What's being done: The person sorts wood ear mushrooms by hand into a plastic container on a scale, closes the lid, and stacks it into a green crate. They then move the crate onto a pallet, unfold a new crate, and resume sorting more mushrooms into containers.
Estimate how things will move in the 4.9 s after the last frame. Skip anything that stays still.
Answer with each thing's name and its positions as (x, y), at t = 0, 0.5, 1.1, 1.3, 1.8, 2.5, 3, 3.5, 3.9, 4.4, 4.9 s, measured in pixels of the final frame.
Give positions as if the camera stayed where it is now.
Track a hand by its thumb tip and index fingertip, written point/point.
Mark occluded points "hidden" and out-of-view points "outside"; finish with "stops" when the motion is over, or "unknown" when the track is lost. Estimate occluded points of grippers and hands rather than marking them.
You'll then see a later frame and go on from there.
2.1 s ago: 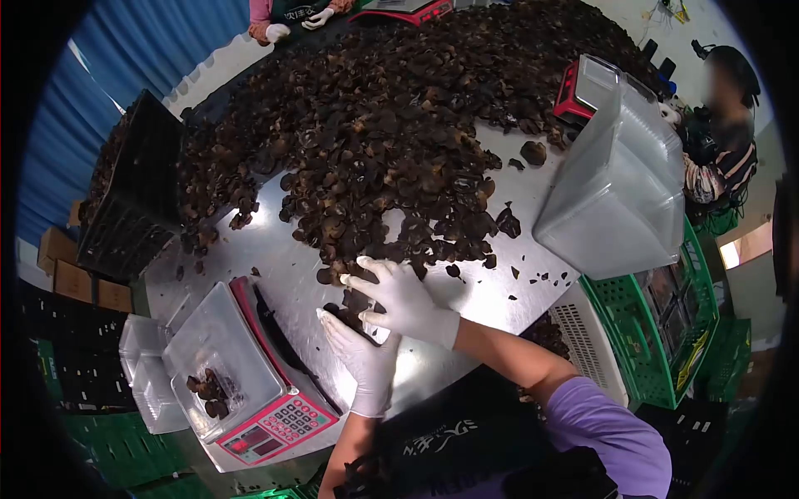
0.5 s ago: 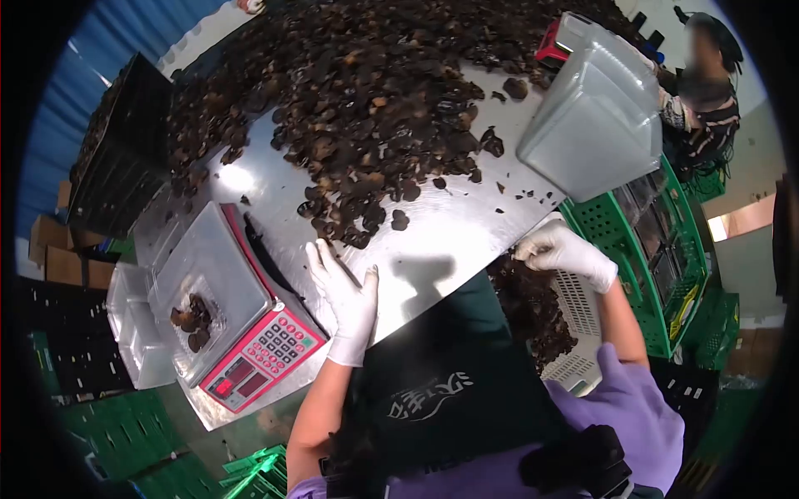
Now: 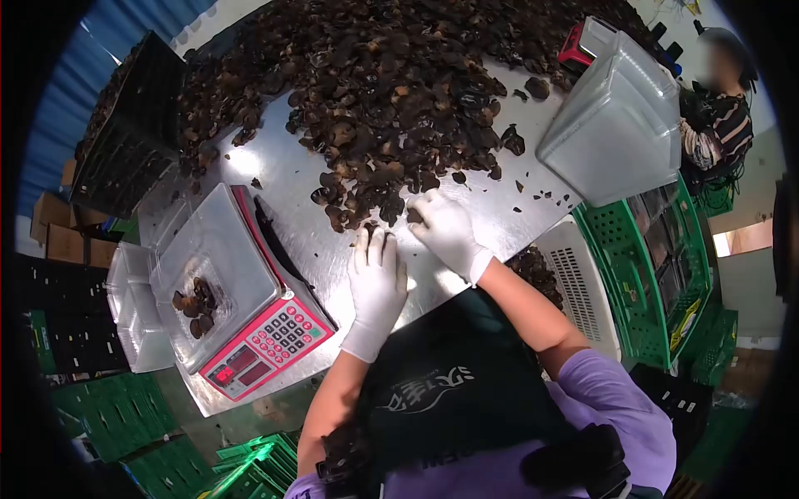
handful of dark wood ear mushrooms: hidden (400, 245) (405, 237) (406, 232) (401, 238) (400, 238) (406, 237) (410, 236) (329, 256) (172, 321) (190, 307)
left hand: (401, 266)/(391, 239) (394, 265)/(388, 242) (398, 224)/(387, 222) (410, 260)/(405, 245) (361, 215)/(354, 217) (396, 257)/(383, 234) (381, 215)/(379, 214) (410, 264)/(384, 212) (330, 278)/(306, 247) (189, 324)/(160, 301) (323, 307)/(306, 272)
right hand: (415, 227)/(411, 212) (401, 168)/(399, 160) (424, 188)/(427, 170) (418, 183)/(419, 173) (406, 186)/(407, 175) (476, 159)/(459, 159) (463, 241)/(454, 207) (425, 246)/(408, 210) (340, 274)/(304, 238) (192, 331)/(164, 299) (425, 183)/(423, 171)

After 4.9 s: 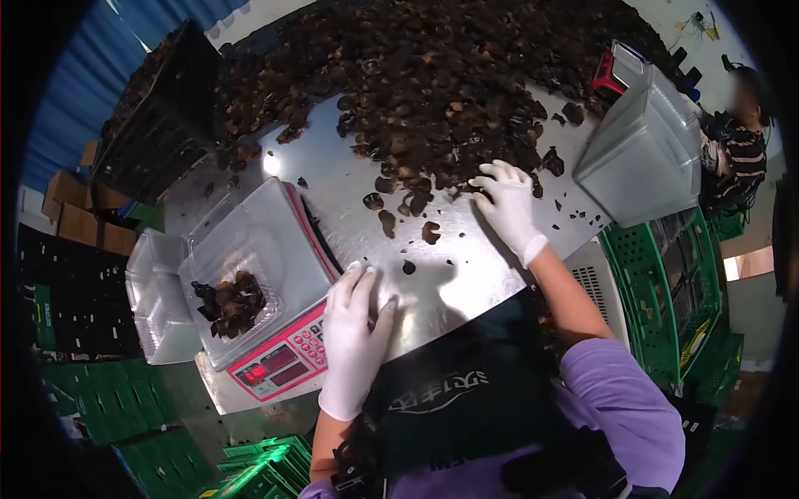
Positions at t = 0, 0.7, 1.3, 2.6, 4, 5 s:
small bunch of brown wood ear mushrooms: (387, 223) (373, 219) (366, 197) (235, 290) (233, 282) hidden
brown wood ear mushroom piece: hidden hidden hidden (473, 210) (559, 271) hidden
left hand: (384, 308)/(372, 273) (359, 210)/(363, 204) (369, 199)/(364, 186) (238, 282)/(232, 279) (421, 265)/(414, 248) (435, 230)/(419, 231)
right hand: (478, 197)/(477, 185) (429, 184)/(429, 182) (503, 154)/(500, 148) (461, 192)/(451, 189) (565, 282)/(566, 267) (513, 194)/(503, 187)

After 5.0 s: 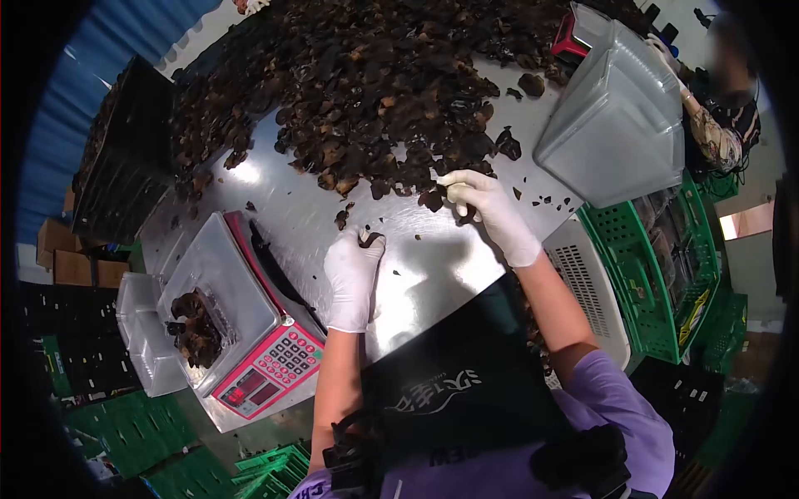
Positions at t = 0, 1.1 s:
few wood ear mushroom pieces: (371, 240) (374, 198)
left hand: (378, 240)/(363, 243) (386, 201)/(381, 202)
right hand: (451, 194)/(442, 187) (474, 171)/(458, 157)

